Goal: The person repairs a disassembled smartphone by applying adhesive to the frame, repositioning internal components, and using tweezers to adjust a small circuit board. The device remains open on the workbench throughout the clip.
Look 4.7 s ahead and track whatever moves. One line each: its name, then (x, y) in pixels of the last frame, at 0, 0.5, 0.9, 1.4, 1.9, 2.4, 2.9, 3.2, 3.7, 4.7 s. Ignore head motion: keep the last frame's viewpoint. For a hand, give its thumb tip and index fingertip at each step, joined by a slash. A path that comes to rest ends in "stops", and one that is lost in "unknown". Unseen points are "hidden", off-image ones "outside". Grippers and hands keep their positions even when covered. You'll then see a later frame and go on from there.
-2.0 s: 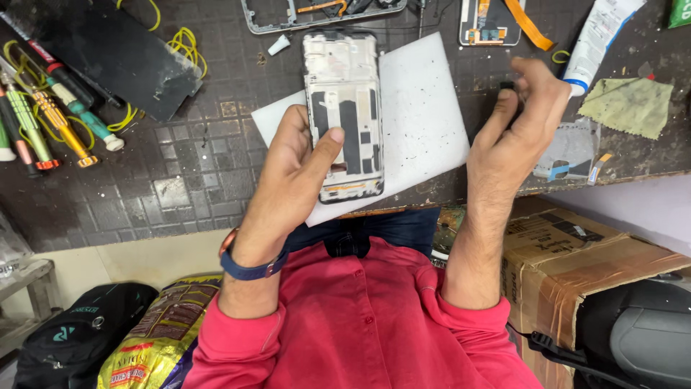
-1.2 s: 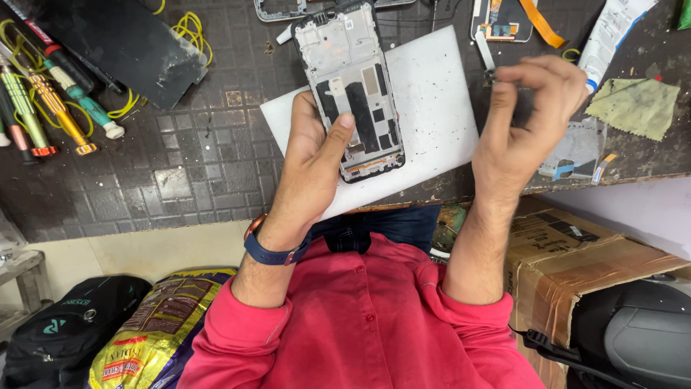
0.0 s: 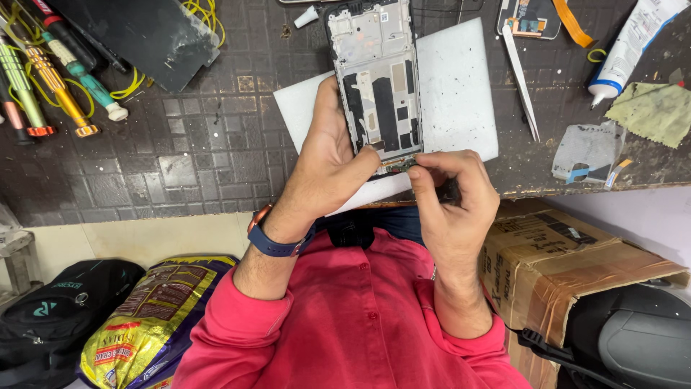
smartphone frame: (374, 86) (372, 84) (370, 85) (384, 90) (430, 83) (434, 84) (432, 113) (433, 117) (439, 112) (447, 148)
small green circuit board: (399, 165) (404, 161) (411, 160) (412, 167) (428, 167) (426, 178) (414, 200) (421, 195) (408, 193) (380, 178)
left hand: (370, 149)/(363, 70) (396, 160)/(357, 70) (396, 161)/(344, 60) (403, 164)/(338, 67) (420, 164)/(415, 128) (414, 167)/(412, 127) (412, 190)/(422, 125) (409, 211)/(430, 133) (401, 197)/(418, 131) (371, 141)/(383, 115)
right hand: (413, 166)/(423, 158) (415, 161)/(417, 150) (422, 156)/(439, 133) (424, 161)/(429, 153) (443, 160)/(441, 156) (442, 173)/(449, 158) (402, 188)/(423, 191) (409, 197)/(438, 187) (395, 204)/(415, 202) (498, 151)/(524, 126)

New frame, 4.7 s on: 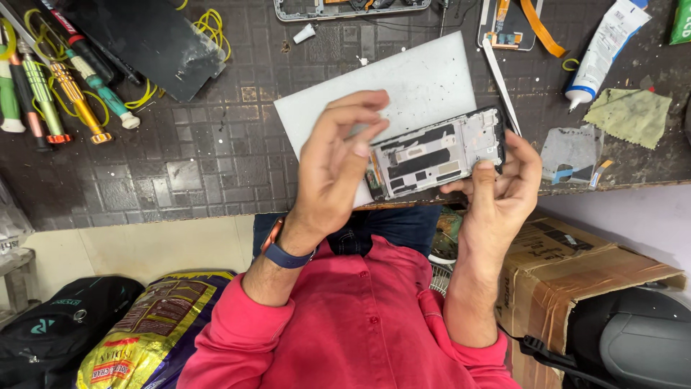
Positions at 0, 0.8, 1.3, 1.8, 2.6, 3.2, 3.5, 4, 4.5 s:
smartphone frame: (436, 155) (425, 151) (408, 142) (408, 142) (408, 142) (409, 136) (408, 133) (415, 134) (421, 137)
small green circuit board: (374, 184) (363, 177) (351, 169) (351, 169) (351, 169) (351, 169) (351, 169) (352, 165) hidden
orange flex cable: (539, 28) (539, 28) (539, 28) (558, 2) (548, 7) (547, 23) stops
white foam pad: (380, 121) (390, 148) (391, 142) stops
left hand: (364, 146)/(374, 122) (323, 150)/(343, 113) (331, 145)/(338, 125) (321, 140)/(317, 143) (326, 139)/(320, 131) (343, 192)/(337, 114) (349, 201)/(343, 117) (348, 197)/(344, 121) (351, 193)/(346, 127)
right hand: (484, 156)/(508, 134) (469, 159)/(503, 141) (509, 114)/(530, 104) (541, 69)/(552, 51) (550, 60)/(561, 46) (354, 196)/(355, 149) (350, 191)/(350, 149) (352, 189)/(351, 148) (342, 166)/(348, 154)

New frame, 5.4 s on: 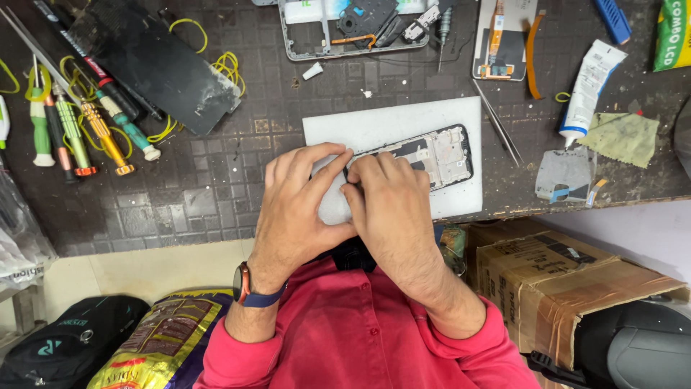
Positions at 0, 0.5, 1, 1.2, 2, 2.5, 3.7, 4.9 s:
smartphone frame: (416, 162) (414, 162) (415, 162) (415, 163) (420, 164) (406, 174) (410, 166) (410, 166)
small green circuit board: hidden hidden hidden hidden hidden (362, 200) (358, 196) (396, 225)
left hand: (357, 216)/(349, 154) (356, 216)/(349, 156) (352, 210)/(350, 155) (353, 213)/(350, 156) (363, 225)/(351, 159) (364, 222)/(358, 179) (362, 215)/(348, 178) (394, 235)/(391, 206)
right hand: (345, 190)/(354, 175) (348, 191)/(359, 180) (347, 189)/(358, 176) (348, 188)/(358, 175) (349, 186)/(358, 173) (408, 163)/(413, 167) (388, 191)/(402, 181) (395, 224)/(408, 211)

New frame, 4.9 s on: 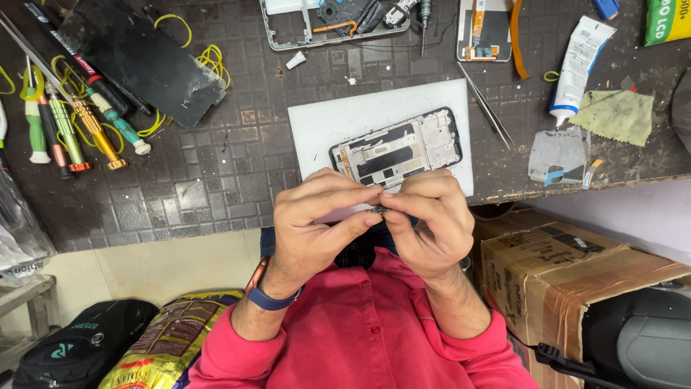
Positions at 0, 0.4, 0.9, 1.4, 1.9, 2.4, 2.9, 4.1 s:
small green circuit board: (379, 207) (385, 207) (379, 205) (371, 193) (433, 176) (439, 161) (445, 141) (440, 142)
metal tweezers: (485, 105) (485, 105) (485, 105) (485, 105) (501, 96) (570, 163) (528, 176) (501, 204)
left hand: (379, 217)/(373, 188) (377, 214)/(373, 199) (374, 210)/(372, 182) (364, 193)/(364, 184) (426, 176)/(447, 167) (434, 163)/(451, 155) (441, 138)/(458, 129) (437, 145)/(456, 141)
right hand: (378, 206)/(390, 193) (385, 211)/(404, 194) (381, 206)/(397, 197) (461, 139)/(483, 118) (507, 119)/(513, 117) (557, 160)/(565, 148) (500, 166)/(525, 158) (472, 192)/(494, 182)

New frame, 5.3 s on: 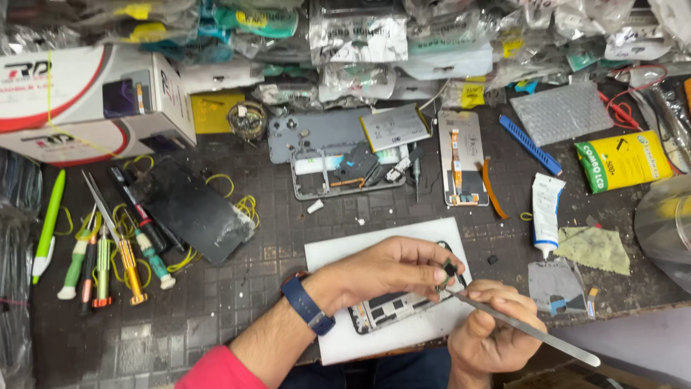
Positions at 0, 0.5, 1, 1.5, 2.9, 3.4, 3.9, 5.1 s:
small green circuit board: (446, 277) (447, 282) (446, 276) (447, 274) (445, 277) (447, 271) (448, 263) (444, 266)
metal tweezers: (523, 326) (522, 335) (472, 350) (525, 304) (526, 284) (528, 292) (533, 288) (520, 294)
left hand: (443, 277)/(460, 272) (444, 284)/(461, 282) (445, 277)/(458, 279) (443, 274)/(460, 265) (441, 274)/(455, 266) (445, 267)/(460, 263) (447, 259)/(464, 255) (443, 264)/(460, 264)
right hand: (481, 315)/(502, 301) (466, 314)/(485, 303) (450, 310)/(469, 315) (478, 297)/(481, 283) (468, 283)/(478, 273) (481, 290)/(479, 272) (483, 294)/(483, 275) (465, 284)/(470, 276)

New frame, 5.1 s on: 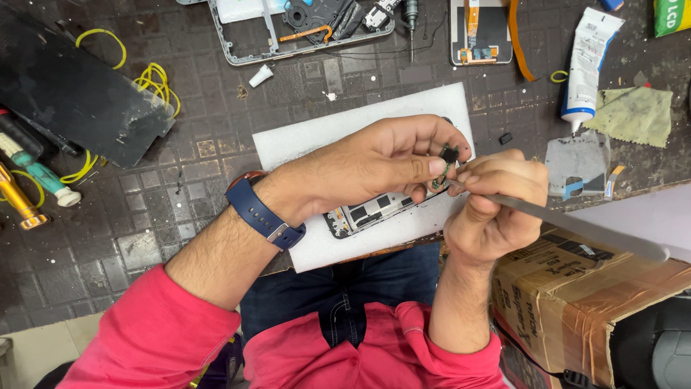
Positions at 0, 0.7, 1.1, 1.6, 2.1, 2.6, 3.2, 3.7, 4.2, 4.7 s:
small green circuit board: (445, 165) (442, 155) (441, 153) (441, 153) (441, 152) (434, 145) (443, 163) (443, 150) stops
metal tweezers: (557, 219) (556, 234) (561, 210) (557, 189) (555, 188) (537, 215) (547, 215) (552, 187) (547, 190) (546, 195)
left hand: (444, 164)/(467, 161) (444, 158)/(470, 147) (442, 156)/(474, 138) (439, 151)/(464, 136) (441, 155)/(463, 140) (438, 145)/(457, 132) (440, 164)/(459, 146) (441, 152)/(460, 135) stops
right hand: (473, 198)/(479, 179) (524, 196)/(517, 186) (531, 197)/(517, 165) (507, 185)/(500, 171) (505, 190)/(498, 169) (473, 186)/(470, 173) (499, 184)/(496, 167) (507, 184)/(508, 164) (511, 180)/(514, 169) (507, 182)/(509, 170)

